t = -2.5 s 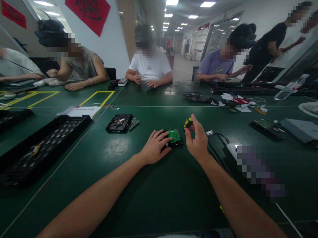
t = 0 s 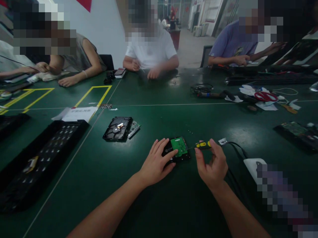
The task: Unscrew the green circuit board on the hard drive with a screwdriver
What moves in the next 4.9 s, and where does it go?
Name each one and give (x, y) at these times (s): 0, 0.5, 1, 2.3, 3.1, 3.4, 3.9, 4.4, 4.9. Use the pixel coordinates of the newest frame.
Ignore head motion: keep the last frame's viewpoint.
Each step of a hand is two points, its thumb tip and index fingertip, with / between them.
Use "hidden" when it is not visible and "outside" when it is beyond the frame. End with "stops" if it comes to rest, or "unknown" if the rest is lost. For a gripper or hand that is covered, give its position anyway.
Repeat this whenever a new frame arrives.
yellow and black screwdriver: (201, 145) (201, 146) (199, 143) (189, 128) (188, 130) (189, 131) (191, 131) stops
left hand: (172, 163)/(178, 151) (173, 163)/(178, 151) (173, 163)/(177, 151) (173, 154)/(177, 142) (173, 153)/(177, 142) (173, 154)/(177, 142) (173, 154)/(177, 142) (173, 154)/(174, 140) (172, 154)/(175, 141)
right hand: (196, 151)/(212, 141) (195, 148)/(210, 140) (207, 142)/(204, 137) (192, 118)/(190, 120) (190, 123)/(189, 124) (192, 124)/(191, 125) (194, 125)/(193, 125) stops

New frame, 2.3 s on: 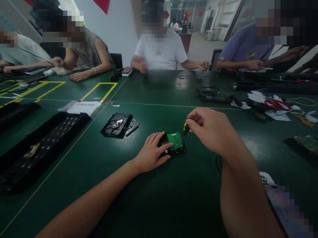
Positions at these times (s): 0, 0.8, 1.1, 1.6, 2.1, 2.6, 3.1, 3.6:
yellow and black screwdriver: (186, 129) (184, 131) (186, 132) (188, 133) (189, 135) stops
right hand: (190, 119)/(188, 120) (187, 124)/(186, 125) (189, 125)/(188, 126) (191, 126)/(190, 126) (191, 126)/(190, 127) (193, 126)/(192, 127) (192, 127)/(191, 128) (192, 127)/(192, 129)

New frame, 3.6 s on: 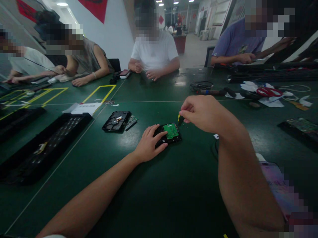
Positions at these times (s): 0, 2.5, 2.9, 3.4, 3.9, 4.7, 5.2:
right hand: (182, 112)/(182, 114) (172, 113)/(177, 115) (171, 113)/(177, 115) (172, 114)/(177, 114) (175, 114)/(176, 115) (173, 113)/(178, 114) (176, 113)/(174, 115)

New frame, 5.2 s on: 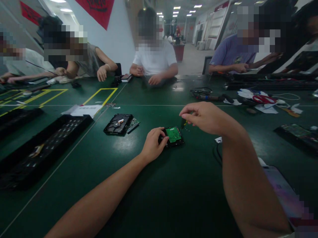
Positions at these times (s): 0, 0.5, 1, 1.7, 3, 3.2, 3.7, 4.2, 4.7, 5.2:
left hand: (167, 138)/(166, 137) (166, 136)/(166, 139) (165, 136)/(166, 138) (168, 138)/(168, 140) (173, 145)/(171, 134) stops
right hand: (183, 116)/(181, 117) (185, 115)/(182, 115) (185, 116)/(182, 117) (184, 116)/(183, 117) (187, 115)/(183, 117) (186, 114)/(188, 116) (185, 115)/(182, 117) (185, 115)/(182, 117) (182, 116)/(187, 119) (185, 115)/(184, 116)

